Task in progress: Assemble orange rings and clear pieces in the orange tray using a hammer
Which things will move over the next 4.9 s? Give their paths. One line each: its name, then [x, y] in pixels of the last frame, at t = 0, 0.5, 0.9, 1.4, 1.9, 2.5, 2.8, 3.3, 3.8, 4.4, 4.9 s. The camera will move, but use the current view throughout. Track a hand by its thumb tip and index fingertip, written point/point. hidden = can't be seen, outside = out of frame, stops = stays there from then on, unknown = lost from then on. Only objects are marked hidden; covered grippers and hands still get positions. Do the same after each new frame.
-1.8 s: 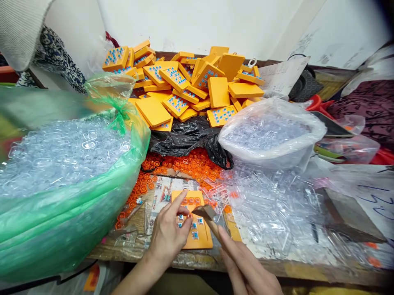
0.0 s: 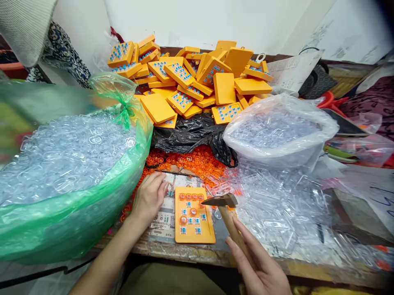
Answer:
wooden-handled hammer: [231, 226] [228, 233] [227, 237] [216, 238] [237, 234] [235, 244] [225, 241] [227, 241] [222, 239] [219, 235] [228, 234]
orange ring: hidden [171, 193] [171, 194] [191, 220] stops
orange ring: hidden hidden hidden hidden hidden [170, 188] [198, 220] [199, 219] [198, 221] hidden hidden
left hand: [165, 185]/[168, 182] [165, 195]/[172, 194] [167, 197]/[172, 194] [189, 221]/[193, 200] [159, 190]/[160, 185] [168, 191]/[171, 185] [198, 223]/[205, 206] [195, 221]/[202, 202] [194, 221]/[201, 201] [193, 222]/[199, 199] [198, 222]/[208, 197]
right hand: [232, 246]/[231, 220] [230, 254]/[230, 227] [231, 257]/[228, 230] [229, 266]/[222, 237] [239, 255]/[240, 228] [239, 265]/[237, 236] [235, 267]/[228, 239] [239, 267]/[232, 236] [236, 264]/[225, 233] [241, 265]/[225, 231] [240, 258]/[230, 228]

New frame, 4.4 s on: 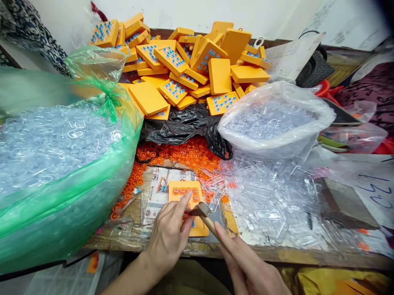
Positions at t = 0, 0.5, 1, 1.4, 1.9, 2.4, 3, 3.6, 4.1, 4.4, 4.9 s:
wooden-handled hammer: [212, 229] [222, 227] [224, 231] [230, 221] [217, 221] [229, 226] [215, 234] [223, 230] [236, 218] [238, 219] [209, 242]
left hand: [187, 216]/[192, 193] [192, 216]/[201, 191] [191, 212]/[201, 190] [198, 222]/[205, 207] [199, 266]/[212, 240] [188, 216]/[194, 185] [188, 216]/[189, 186] [184, 211]/[183, 183] [164, 165]/[171, 168] [164, 174]/[171, 167] [177, 230]/[187, 215]
right hand: [234, 256]/[219, 224] [233, 249]/[224, 222] [234, 254]/[226, 226] [217, 232]/[223, 213] [206, 238]/[210, 211] [234, 247]/[230, 220] [232, 260]/[218, 232] [232, 253]/[226, 226] [233, 225]/[237, 206] [237, 231]/[241, 212] [220, 268]/[212, 243]

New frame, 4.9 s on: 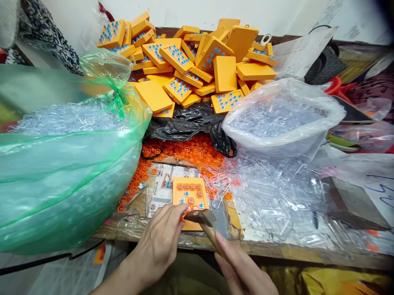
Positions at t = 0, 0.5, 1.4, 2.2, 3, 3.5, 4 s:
wooden-handled hammer: [211, 234] [202, 235] [203, 168] [218, 187] [218, 187] [218, 187] [210, 175]
left hand: [180, 222]/[190, 208] [176, 221]/[177, 201] [176, 185]/[175, 176] [171, 190]/[178, 190] [168, 202]/[171, 188] unknown
right hand: [222, 260]/[215, 235] [224, 262]/[208, 234] [204, 173]/[198, 162] [81, 127]/[89, 126] [252, 132]/[255, 131] [223, 155]/[220, 157] [206, 173]/[201, 164]

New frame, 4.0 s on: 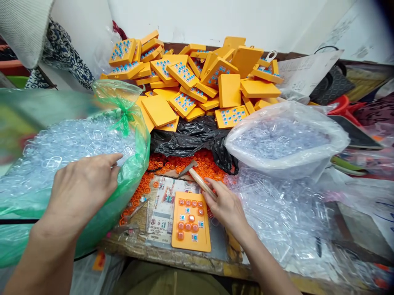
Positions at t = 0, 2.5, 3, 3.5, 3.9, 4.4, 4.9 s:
wooden-handled hammer: [211, 193] [235, 228] [200, 234] [216, 221] [221, 194] [209, 193] [198, 193]
orange tray with blue switches: [191, 221] [191, 221] [191, 221] [191, 221] [191, 221] [188, 220] [180, 228]
orange ring: [191, 218] [191, 218] [191, 218] [191, 218] [191, 218] [190, 216] [177, 218]
orange ring: [188, 227] [188, 227] [188, 227] [188, 227] [188, 227] [187, 225] [174, 228]
orange ring: [195, 228] [195, 228] [195, 228] [195, 228] [195, 228] [193, 226] [182, 229]
orange ring: [180, 236] [180, 236] [180, 236] [180, 236] [180, 236] [173, 238] [164, 241]
left hand: [118, 165]/[119, 155] [175, 217]/[177, 207] [176, 216]/[184, 201] [176, 215]/[184, 200] [169, 208]/[171, 196] [185, 209]/[171, 189] [180, 220]/[170, 200]
right hand: [207, 191]/[202, 181] [229, 239]/[227, 219] [208, 255]/[204, 229] [219, 230]/[212, 206] [218, 197]/[215, 180] unknown

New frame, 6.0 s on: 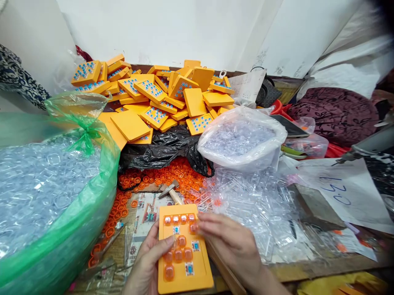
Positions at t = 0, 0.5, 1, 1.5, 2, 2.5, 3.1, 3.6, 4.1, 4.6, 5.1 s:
orange tray with blue switches: [183, 248] [183, 248] [179, 245] [177, 243] [175, 240] [180, 248] [179, 245] [172, 242] [181, 245] [179, 251] [171, 244]
orange ring: [182, 241] [183, 244] [181, 241] [179, 239] [177, 236] [179, 242] [178, 240] [170, 236] stops
orange ring: [168, 256] hidden hidden hidden hidden [166, 261] [167, 255] [158, 253] [170, 255] [164, 255] [157, 255]
orange ring: [178, 256] [179, 257] hidden hidden hidden [176, 258] [175, 253] [167, 250] [179, 254] [178, 270] [166, 252]
orange ring: [188, 254] [189, 256] hidden hidden hidden [186, 256] [184, 251] [176, 247] stops
orange ring: [169, 273] [170, 275] [171, 278] [168, 276] [166, 273] [167, 277] [167, 271] [160, 268] [171, 272] [169, 287] [159, 270]
clear plastic piece: hidden hidden hidden hidden hidden hidden [167, 243] [159, 240] stops
clear plastic piece: hidden [207, 234] [193, 247] [193, 252] [189, 239] [194, 248] [191, 244] [183, 240] stops
clear plastic piece: hidden hidden hidden hidden hidden hidden hidden [202, 195] [173, 237] [174, 242] [165, 227]
left hand: [179, 235]/[170, 216] [181, 236]/[166, 213] [179, 242]/[159, 215] [191, 252]/[161, 225] [184, 234]/[162, 215] [171, 227]/[167, 215] [171, 226]/[167, 215] [163, 227]/[158, 216] [162, 222]/[164, 213] [170, 231]/[165, 216] [159, 223]/[161, 215]
right hand: [207, 221]/[200, 223] [207, 242]/[215, 231] [195, 251]/[193, 246] [195, 250]/[207, 249] [204, 184]/[208, 176] [227, 137]/[224, 133] [234, 187]/[229, 182] [207, 200]/[199, 203] [185, 233]/[178, 232] [182, 235]/[196, 221] [198, 190]/[198, 187]

